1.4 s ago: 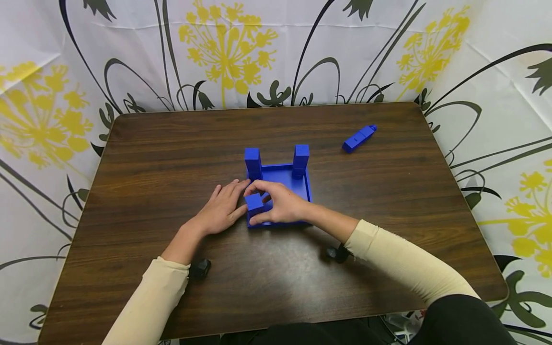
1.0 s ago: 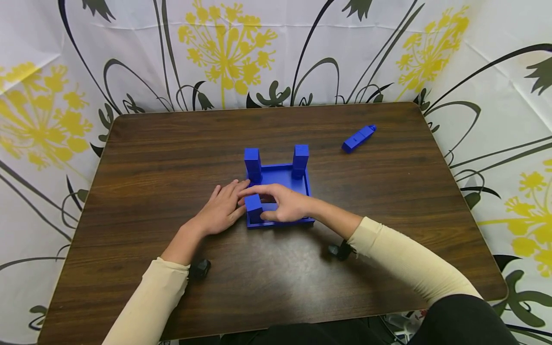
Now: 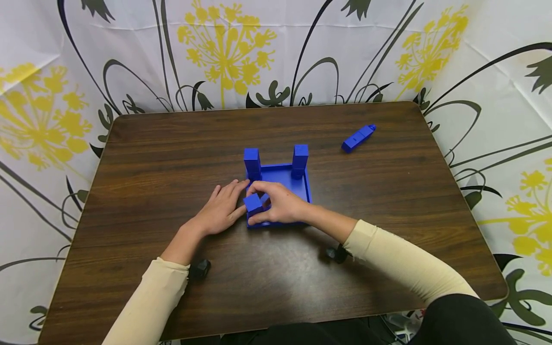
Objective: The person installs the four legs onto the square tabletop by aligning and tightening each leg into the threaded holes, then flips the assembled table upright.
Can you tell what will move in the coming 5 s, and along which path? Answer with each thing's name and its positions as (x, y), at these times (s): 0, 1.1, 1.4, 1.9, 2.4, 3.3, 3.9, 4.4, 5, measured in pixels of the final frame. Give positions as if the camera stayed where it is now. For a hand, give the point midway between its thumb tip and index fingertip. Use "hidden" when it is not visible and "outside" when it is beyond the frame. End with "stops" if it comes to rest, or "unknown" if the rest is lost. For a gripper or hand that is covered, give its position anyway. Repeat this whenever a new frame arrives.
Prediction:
right hand: (238, 211) (239, 208) (237, 211) (238, 205) (238, 208) (240, 208) (292, 179) (341, 135) (348, 147)

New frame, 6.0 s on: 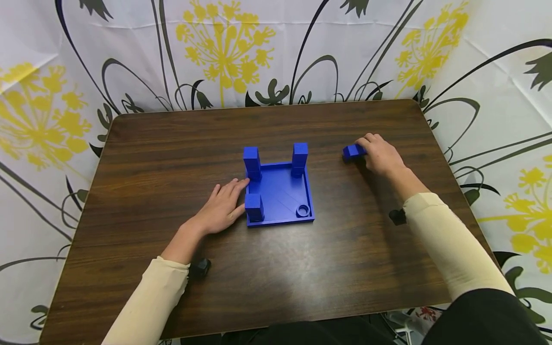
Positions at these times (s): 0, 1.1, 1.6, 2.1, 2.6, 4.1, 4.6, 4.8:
blue square table leg: (355, 151) (316, 185) (311, 195) (310, 200) stops
right hand: (349, 149) (302, 186) (297, 197) (291, 200) (293, 195) (293, 199) (292, 202) (292, 204)

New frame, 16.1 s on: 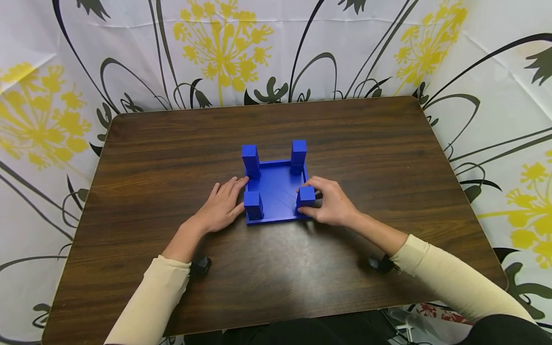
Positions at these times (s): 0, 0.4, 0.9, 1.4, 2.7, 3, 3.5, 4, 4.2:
blue square table leg: (254, 205) (254, 205) (254, 205) (254, 205) (253, 208) (251, 201) (250, 193) (244, 176) (244, 175)
blue square table leg: (305, 199) (305, 199) (305, 199) (305, 199) (307, 203) (308, 195) (308, 186) (303, 167) (304, 164)
blue square tabletop with attached legs: (277, 191) (277, 191) (277, 191) (277, 190) (277, 187) (277, 182) stops
right hand: (289, 202) (289, 203) (299, 191) (299, 183) (295, 177) (296, 172) stops

